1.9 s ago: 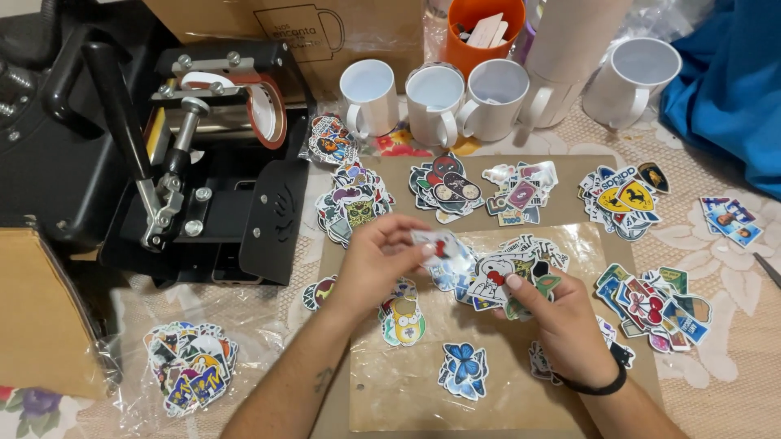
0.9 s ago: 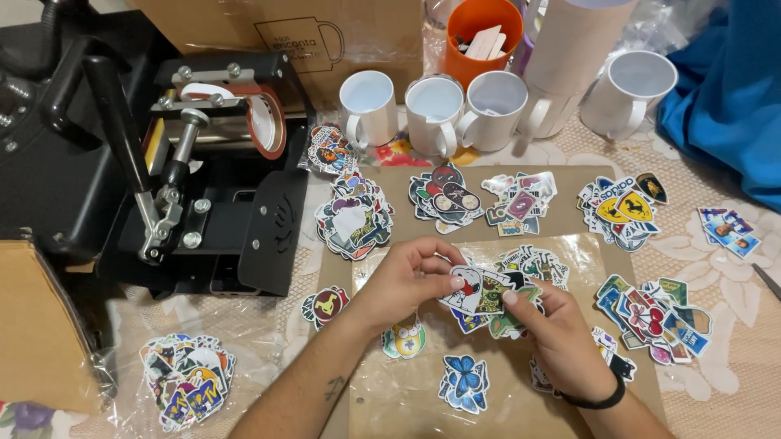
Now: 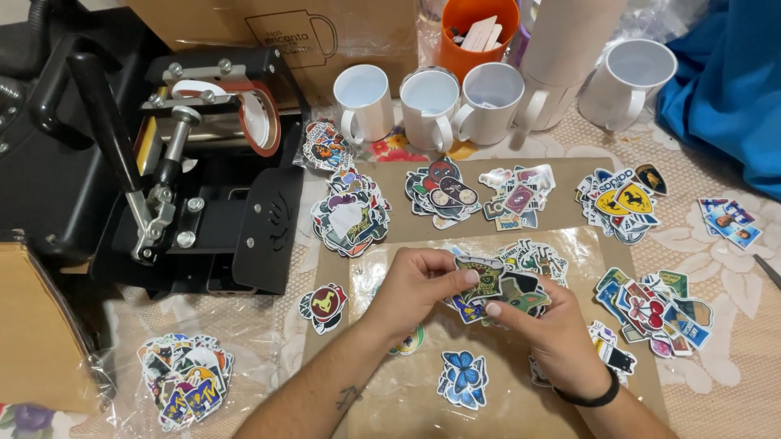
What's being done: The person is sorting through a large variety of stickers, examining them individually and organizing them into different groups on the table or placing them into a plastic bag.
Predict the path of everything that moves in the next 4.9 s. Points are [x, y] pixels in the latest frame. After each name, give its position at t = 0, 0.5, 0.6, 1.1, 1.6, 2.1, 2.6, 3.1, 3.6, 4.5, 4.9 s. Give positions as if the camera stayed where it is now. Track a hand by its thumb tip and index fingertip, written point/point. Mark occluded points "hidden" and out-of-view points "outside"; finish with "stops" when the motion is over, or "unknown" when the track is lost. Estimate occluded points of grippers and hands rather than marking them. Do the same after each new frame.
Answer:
handheld stack of assorted stickers: [506, 296] [528, 294] [529, 292] [525, 285] [520, 287] [518, 288] [525, 291] [492, 301] [499, 303] [492, 308] [492, 307]
Hello Kitty sticker: [476, 265] [476, 300] [477, 304] [352, 199] [347, 201] [344, 198] hidden hidden hidden hidden hidden
dark green patterned sticker: [481, 280] [474, 303] [474, 308] [361, 219] [365, 224] [365, 224] [365, 224] hidden hidden hidden hidden
blue and yellow MTV sticker: [471, 309] [478, 303] [480, 302] [487, 296] [482, 296] [480, 296] [347, 218] [347, 222] [347, 222] hidden hidden
green Baby Yoda sticker: [522, 296] [532, 292] [534, 290] [529, 286] [527, 287] [526, 288] [529, 292] [501, 303] [474, 287] [340, 220] [340, 220]
black TikTok sticker: hidden hidden hidden [527, 266] [524, 267] [524, 271] [531, 274] [499, 285] [497, 280] [472, 285] [422, 247]
left hand: [478, 275]/[466, 288] [463, 284]/[469, 297] [462, 304]/[468, 305] [371, 216]/[347, 214] [360, 214]/[342, 183] [474, 287]/[463, 295] [351, 217]/[339, 226] [491, 301]/[482, 279] [462, 271]/[451, 263] [477, 287]/[478, 273] [425, 246]/[426, 237]
right hand: [488, 306]/[489, 284] [501, 299]/[509, 286] [505, 298]/[510, 283] [505, 288]/[511, 276] [501, 291]/[505, 278] [499, 295]/[503, 284] [502, 295]/[504, 286] [478, 319]/[483, 290] [487, 304]/[484, 289] [480, 309]/[474, 288] [486, 307]/[481, 285]

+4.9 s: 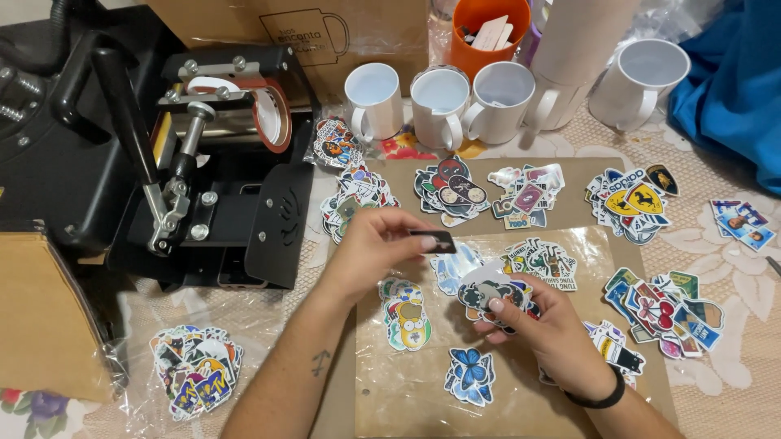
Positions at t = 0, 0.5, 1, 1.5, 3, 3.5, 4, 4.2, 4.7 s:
handheld stack of assorted stickers: [500, 304] [500, 303] [496, 303] [499, 304] [432, 330] [432, 323] [438, 317] [436, 313] [433, 310]
black TikTok sticker: [432, 241] [368, 215] [362, 217] [362, 217] hidden hidden hidden hidden hidden
gray cartoon sticker: [491, 294] [488, 295] [484, 290] [457, 252] [365, 215] stops
white-backed die-cut sticker: [486, 273] [487, 274] [491, 271] [490, 278] [420, 316] [423, 310] [421, 292] stops
left hand: [435, 242]/[436, 233] [399, 209]/[383, 192] [481, 290]/[480, 267] [444, 252]/[447, 243] [402, 278]/[448, 287] [407, 277]/[453, 283] [435, 298]/[447, 290] [430, 294]/[457, 270] [422, 293]/[443, 259]
right hand: [495, 303]/[490, 282] [498, 303]/[489, 284] [493, 305]/[483, 284] [506, 290]/[485, 284] [433, 337]/[426, 321] [437, 355]/[431, 332] [449, 337]/[436, 302] [433, 343]/[441, 302] [443, 340]/[440, 303]

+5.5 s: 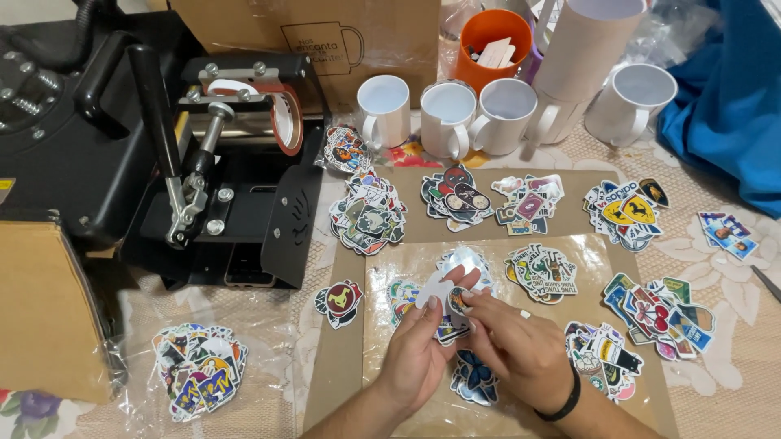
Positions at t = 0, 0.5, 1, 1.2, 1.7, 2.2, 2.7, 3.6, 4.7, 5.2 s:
handheld stack of assorted stickers: [445, 312] [453, 320] [472, 333] [477, 344] [457, 325] [412, 290] [403, 301] [368, 268] [354, 268] [371, 270]
round black and orange sticker: [460, 300] [656, 305] [619, 358] hidden hidden hidden hidden hidden hidden hidden
white-backed die-cut sticker: [436, 293] [447, 306] [471, 321] [484, 337] [452, 227] [370, 216] [370, 216] hidden hidden hidden
blue and yellow MTV sticker: hidden hidden hidden hidden [456, 323] [413, 285] [433, 285] [360, 204] hidden hidden
MTV sticker with black sticker beneath: hidden hidden hidden hidden hidden hidden [403, 296] [384, 261] [381, 198] [375, 196]
red sticker with white details: hidden hidden hidden hidden hidden hidden hidden hidden [359, 264] [383, 260]
left hand: [436, 296]/[462, 271] [444, 310]/[472, 292] [477, 325]/[489, 317] [492, 337]/[500, 337] [475, 312]/[482, 313] [402, 283]/[430, 266] [414, 283]/[422, 279] [384, 265]/[380, 251] [343, 250]/[364, 238] [375, 256]/[383, 247]
right hand: [477, 323]/[472, 312] [681, 316]/[669, 308] [623, 392]/[631, 362] [564, 334]/[554, 309] [467, 232]/[468, 226] [401, 190]/[397, 172] [439, 286]/[439, 285] [384, 263]/[390, 251] [387, 193]/[388, 178] [384, 269]/[368, 243]

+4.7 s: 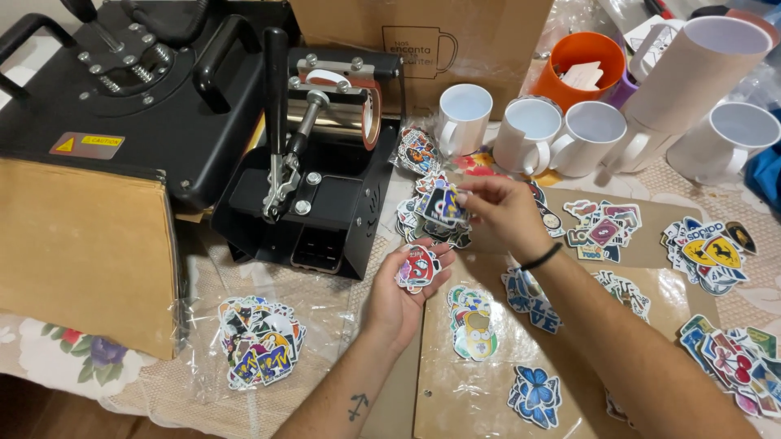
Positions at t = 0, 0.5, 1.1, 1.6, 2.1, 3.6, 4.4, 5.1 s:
handheld stack of assorted stickers: [416, 268] [436, 272] [440, 290] [532, 351] [606, 364] [584, 356] [432, 271] [420, 270]
red sticker with white details: [416, 266] [445, 266] [730, 315] [749, 356] [750, 363] stops
pink and purple sticker: hidden hidden [453, 286] [547, 352] [619, 356] [775, 369] hidden hidden
dark red lips sticker: hidden hidden hidden hidden hidden [607, 357] [471, 205] [444, 193]
left hand: [409, 249]/[429, 241] [443, 259]/[448, 252] [434, 274]/[455, 268] [552, 351]/[551, 346] [609, 360]/[619, 356] [600, 358]/[581, 338] [438, 271]/[436, 254] [423, 266]/[435, 254]
right hand: [456, 199]/[457, 185] [452, 273]/[439, 246] [761, 322]/[759, 278] [735, 351]/[766, 330] [625, 395]/[637, 356] [776, 385]/outside [480, 217]/[465, 205] [439, 291]/[438, 261]

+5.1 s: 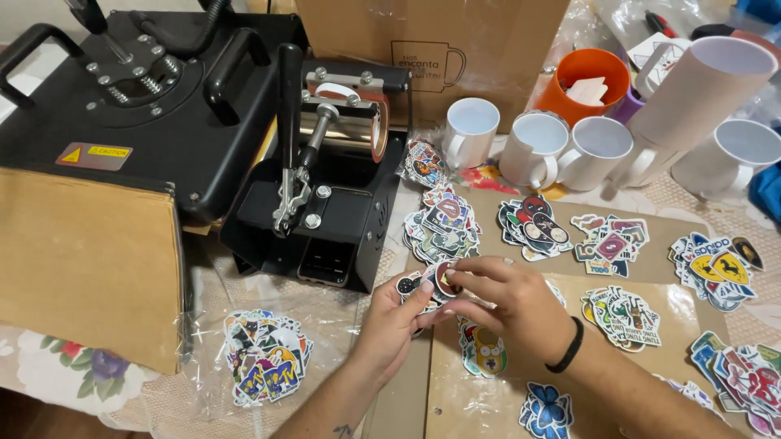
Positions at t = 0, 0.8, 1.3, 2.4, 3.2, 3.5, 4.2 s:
handheld stack of assorted stickers: [430, 287] [403, 275] [419, 287] [441, 300] [435, 298] stops
round maroon and yellow sticker: [448, 279] [410, 313] stops
blue smartphone sticker: hidden [418, 271] [434, 285] [454, 293] [473, 255] [440, 221] [437, 228]
blue smartphone sticker: hidden hidden hidden hidden [448, 292] [450, 291] [448, 217]
left hand: [432, 282]/[443, 270] [401, 277]/[401, 256] [425, 289]/[429, 267] [438, 295]/[446, 270] [439, 293]/[446, 273] [435, 292]/[436, 274] [425, 294]/[445, 275]
right hand: [449, 309]/[447, 278] [437, 301]/[433, 299] [434, 308]/[436, 287] [469, 318]/[456, 292] [483, 271]/[485, 261] [443, 239]/[442, 231] [465, 215]/[466, 235]

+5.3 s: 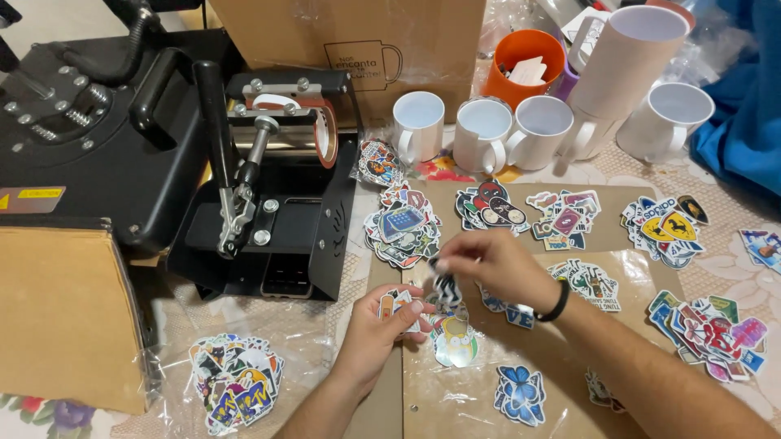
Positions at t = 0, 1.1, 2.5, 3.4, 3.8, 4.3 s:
handheld stack of assorted stickers: [405, 312] [416, 314] [471, 344] [494, 348] [493, 355] [465, 336]
black and white swirl sticker: [444, 288] [494, 208] stops
purple and orange sticker: hidden [430, 318] [695, 332] [667, 381] stops
round blue and yellow logo sticker: hidden [400, 311] [464, 343] [498, 342] [543, 334] outside
left hand: [420, 303]/[420, 295] [438, 328]/[430, 299] [460, 354]/[489, 326] [500, 359]/[515, 324] [500, 365]/[506, 316] [476, 343]/[479, 324]
right hand: [438, 265]/[438, 265] [419, 300]/[417, 296] [714, 319]/[697, 315] [514, 361]/[508, 334] [549, 348]/[544, 332] outside

